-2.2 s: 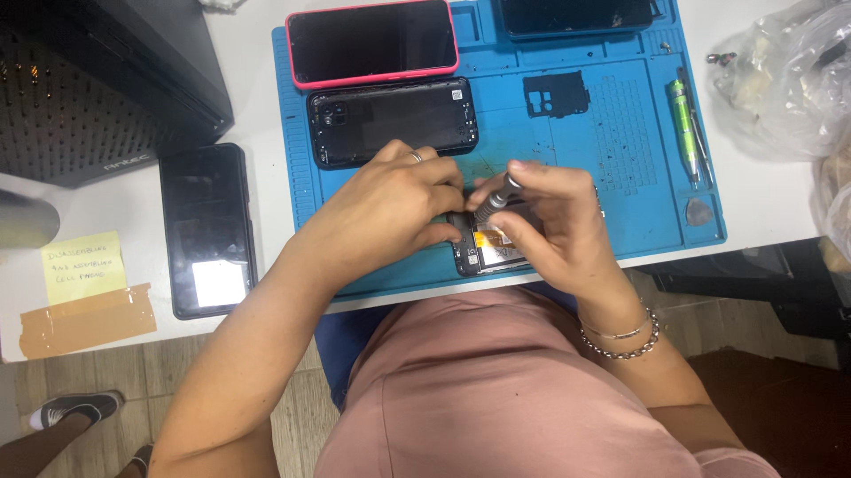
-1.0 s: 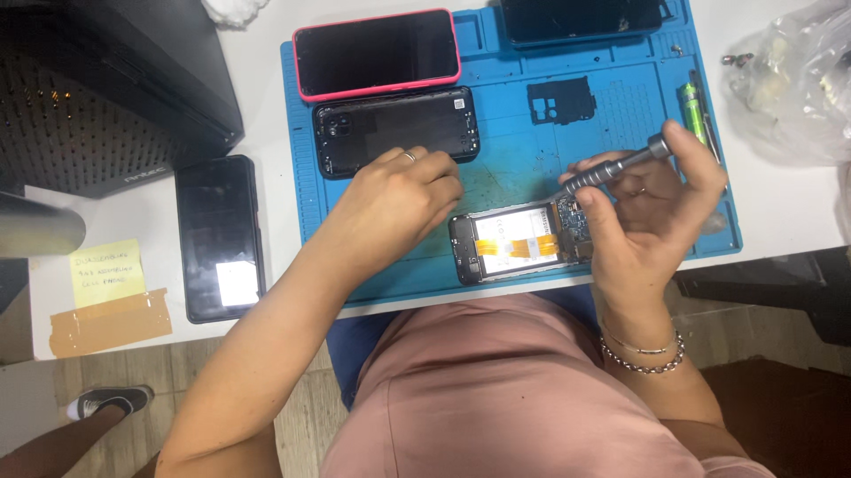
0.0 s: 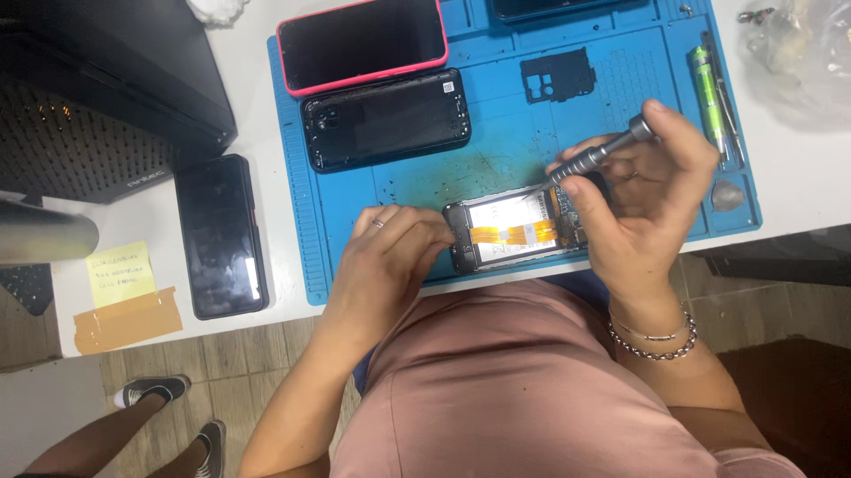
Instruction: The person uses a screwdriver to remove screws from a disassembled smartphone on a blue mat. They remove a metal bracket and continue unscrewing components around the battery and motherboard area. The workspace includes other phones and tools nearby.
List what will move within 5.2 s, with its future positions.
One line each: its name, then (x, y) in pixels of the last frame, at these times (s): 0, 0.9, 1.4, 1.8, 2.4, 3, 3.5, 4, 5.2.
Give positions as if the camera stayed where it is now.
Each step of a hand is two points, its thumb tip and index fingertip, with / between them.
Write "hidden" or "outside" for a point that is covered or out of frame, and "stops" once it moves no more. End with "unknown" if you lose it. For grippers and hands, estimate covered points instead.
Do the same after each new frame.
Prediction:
silver precision screwdriver: (590, 158) (587, 160) (474, 209) (476, 208) (462, 231) (451, 245) (453, 253) (448, 249) (461, 234)
left hand: (445, 237)/(449, 239) (449, 248)/(450, 237) (460, 275)/(440, 239) (453, 269)/(438, 239) (453, 269)/(441, 238) (453, 269)/(440, 243) (456, 271)/(440, 237) (459, 279)/(441, 239) (450, 275)/(439, 242)
right hand: (571, 179)/(648, 111) (568, 181)/(644, 112) (466, 233)/(498, 167) (468, 233)/(500, 166) (466, 251)/(468, 207) (461, 252)/(450, 231) (451, 275)/(463, 250) (472, 256)/(459, 228) (456, 248)/(474, 202)

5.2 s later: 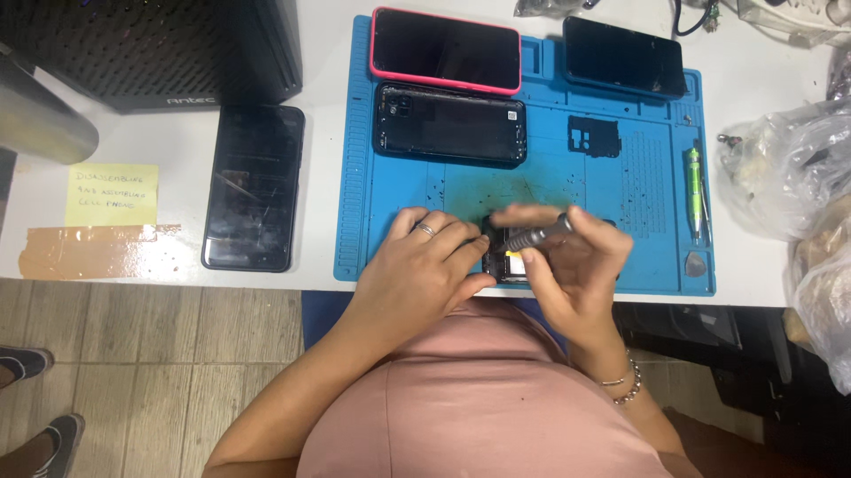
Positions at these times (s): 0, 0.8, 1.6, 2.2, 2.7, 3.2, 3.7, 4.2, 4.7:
silver precision screwdriver: (535, 235) (648, 211) (642, 222) (644, 224) (642, 224) (641, 223) (561, 226) (550, 224) (536, 240)
left hand: (494, 274)/(485, 243) (477, 203)/(480, 191) (504, 233)/(506, 238) (500, 247)/(506, 251) (456, 281)/(511, 253) (475, 261)/(507, 252) (508, 282)/(502, 222) stops
right hand: (516, 249)/(566, 208) (632, 213)/(709, 186) (622, 228)/(700, 196) (621, 229)/(701, 198) (621, 230)/(701, 198) (618, 228)/(698, 196) (541, 242)/(596, 197) (530, 243)/(584, 195) (537, 254)/(553, 225)

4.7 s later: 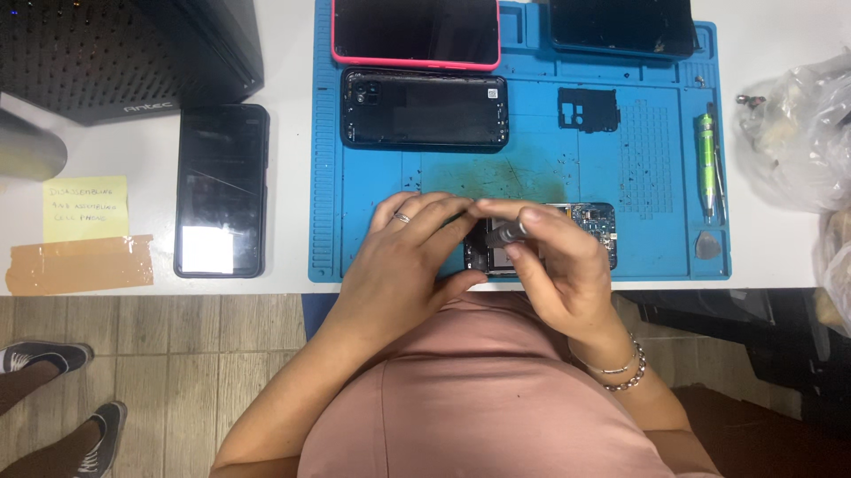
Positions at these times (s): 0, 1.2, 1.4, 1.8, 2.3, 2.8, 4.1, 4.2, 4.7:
silver precision screwdriver: (508, 232) (512, 235) (519, 220) (505, 237) (561, 227) (611, 212) stops
left hand: (486, 275)/(478, 215) (486, 280)/(475, 213) (484, 280)/(476, 214) (485, 281)/(475, 214) (453, 229)/(441, 185) (456, 192)/(456, 188) (473, 270)/(475, 275) (477, 269)/(475, 272) (470, 270)/(480, 265)
right hand: (514, 246)/(521, 216) (502, 251)/(539, 212) (509, 237)/(555, 187) (508, 254)/(537, 218) (529, 233)/(617, 210) (580, 221)/(680, 189) (579, 223)/(682, 191) stops

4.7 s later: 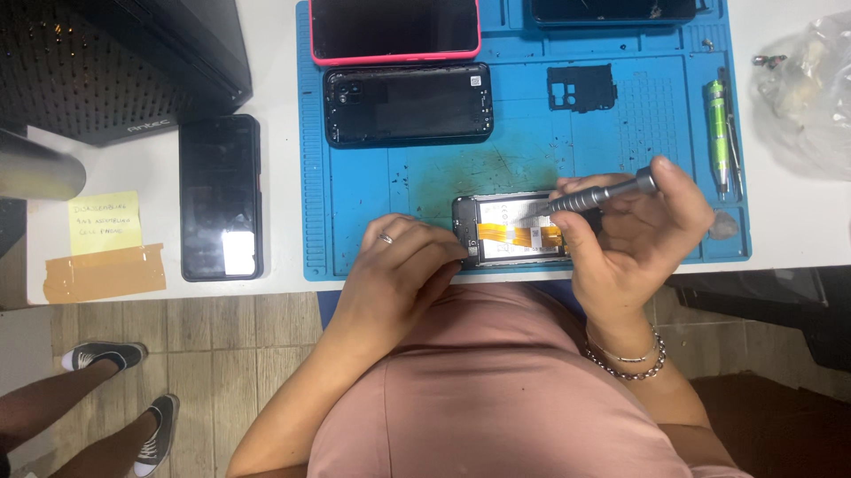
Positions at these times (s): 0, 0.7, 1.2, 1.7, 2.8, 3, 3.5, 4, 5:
silver precision screwdriver: (589, 198) (498, 235) (481, 247) (476, 252) (476, 259) (484, 248) (538, 249) (716, 178) (707, 181)
left hand: (455, 261)/(463, 256) (452, 264)/(457, 254) (447, 259)/(448, 265) (448, 261)/(447, 265) (445, 262)/(443, 269) (446, 265)/(445, 267) (451, 276)/(451, 279) (388, 202)/(399, 196) (395, 174)/(396, 172)
right hand: (555, 208)/(657, 168) (481, 259)/(533, 203) (482, 261)/(501, 205) (471, 268)/(485, 227) (471, 274)/(485, 238) (474, 266)/(508, 225) (521, 261)/(582, 227) (699, 176)/(815, 152) (688, 179)/(802, 152)

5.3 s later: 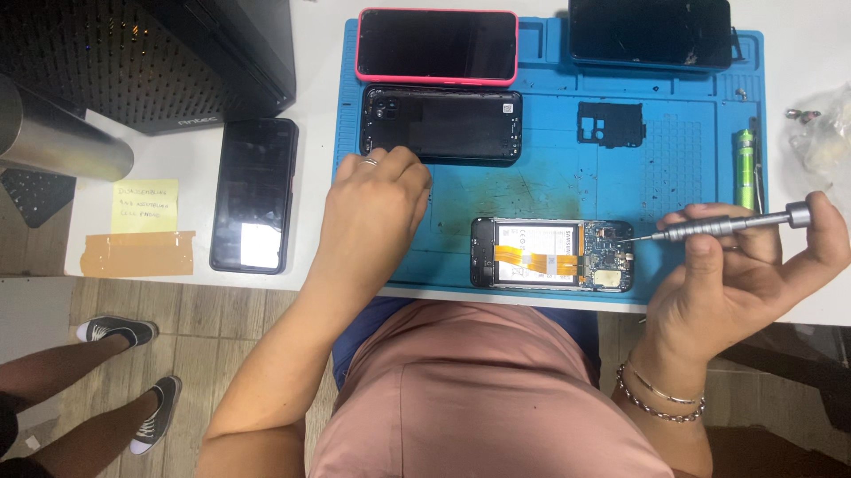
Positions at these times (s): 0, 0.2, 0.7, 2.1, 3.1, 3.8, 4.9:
silver precision screwdriver: (719, 226) (721, 227) (716, 223) (713, 224) (579, 277) (575, 277) (537, 268)
left hand: (424, 184)/(417, 192) (425, 187)/(424, 185) (447, 217)/(449, 218) (490, 283)/(491, 277) (479, 291)/(492, 285) (474, 295)/(492, 286) (470, 294)/(475, 286)
right hand: (702, 223)/(815, 208) (705, 223)/(816, 209) (697, 217)/(812, 203) (689, 225)/(803, 202) (555, 287)/(637, 257) (553, 292)/(634, 260) (526, 283)/(582, 240)

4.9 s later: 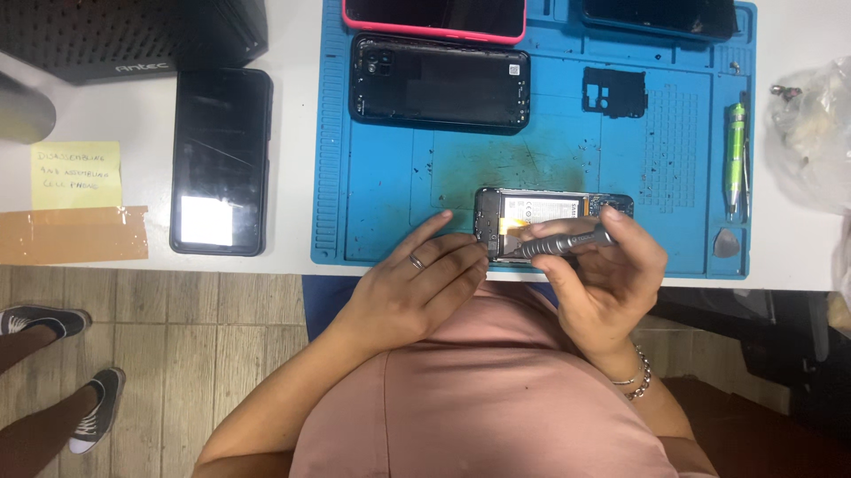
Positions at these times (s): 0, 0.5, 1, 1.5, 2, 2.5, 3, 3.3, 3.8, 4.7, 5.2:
silver precision screwdriver: (555, 244) (538, 255) (537, 250) (528, 254) (539, 251) (534, 258) (538, 256) (536, 255) (539, 262) (546, 252) (581, 240)
right hand: (538, 260)/(609, 215) (521, 270)/(562, 234) (511, 262)/(578, 219) (517, 267)/(557, 227) (510, 264)/(578, 223) (526, 271)/(553, 240) (520, 269)/(562, 234) (519, 269)/(549, 233) (507, 276)/(562, 245) (518, 269)/(579, 225) (548, 247)/(639, 206)

